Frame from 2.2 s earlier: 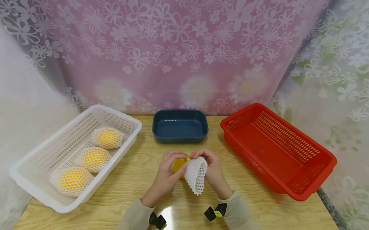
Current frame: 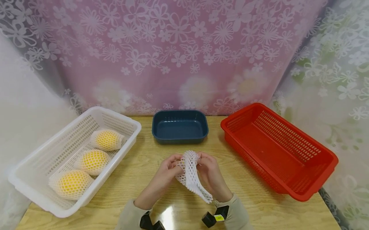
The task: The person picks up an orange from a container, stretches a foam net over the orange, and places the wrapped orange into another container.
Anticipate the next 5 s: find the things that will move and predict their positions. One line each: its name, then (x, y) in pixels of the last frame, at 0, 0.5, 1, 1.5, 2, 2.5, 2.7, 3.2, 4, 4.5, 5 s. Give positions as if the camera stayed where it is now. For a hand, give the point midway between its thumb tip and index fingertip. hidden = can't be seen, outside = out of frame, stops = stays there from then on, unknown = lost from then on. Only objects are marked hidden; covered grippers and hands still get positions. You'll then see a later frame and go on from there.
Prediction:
white foam net: (192, 174) (189, 168) (186, 163) (185, 162) (184, 162) (184, 165) (184, 165) (185, 167) (184, 168) (185, 168) (180, 167)
left hand: (190, 165) (177, 163) (174, 153) (176, 153) (174, 153) (175, 155) (176, 156) (178, 158) (179, 156) (189, 166) (187, 165)
right hand: (199, 160) (201, 159) (200, 151) (198, 147) (197, 150) (198, 154) (198, 155) (198, 157) (196, 156) (196, 158) (191, 154)

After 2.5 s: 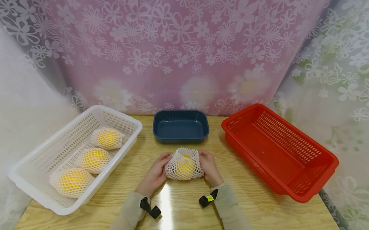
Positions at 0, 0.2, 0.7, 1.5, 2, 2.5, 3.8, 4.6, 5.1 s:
yellow fruit: (185, 167) (185, 167) (185, 167) (185, 167) (184, 167) (180, 166) (174, 161) stops
white foam net: (184, 164) (185, 165) (185, 167) (185, 167) (185, 168) (181, 166) (176, 164) stops
left hand: (176, 155) (177, 155) (179, 157) (179, 156) (190, 165) (187, 165) (181, 159) (178, 156) (178, 156)
right hand: (199, 154) (198, 155) (198, 156) (197, 156) (197, 158) (192, 154) (187, 157) (187, 159) (186, 161)

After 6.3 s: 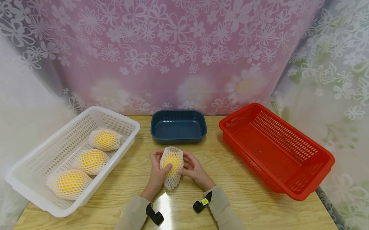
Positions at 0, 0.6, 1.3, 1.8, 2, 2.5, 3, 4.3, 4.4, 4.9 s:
yellow fruit: (172, 163) (177, 158) (175, 159) (177, 162) (176, 162) (164, 167) (147, 169) (55, 147) (51, 149) (59, 158)
white foam net: (172, 166) (177, 160) (176, 159) (179, 161) (178, 162) (166, 167) (149, 169) (56, 147) (52, 149) (60, 158)
left hand: (171, 156) (172, 151) (182, 156) (184, 163) (183, 164) (169, 162) (152, 163) (63, 144) (62, 145) (69, 154)
right hand: (182, 160) (186, 156) (188, 157) (186, 154) (184, 158) (174, 163) (158, 167) (95, 155) (98, 159) (101, 166)

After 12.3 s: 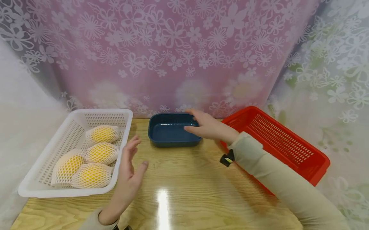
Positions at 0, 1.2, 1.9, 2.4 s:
red plastic basket: (271, 153) (271, 153) (267, 146) hidden
left hand: (148, 151) (237, 142) (240, 136) unknown
right hand: (188, 119) (313, 162) (302, 170) unknown

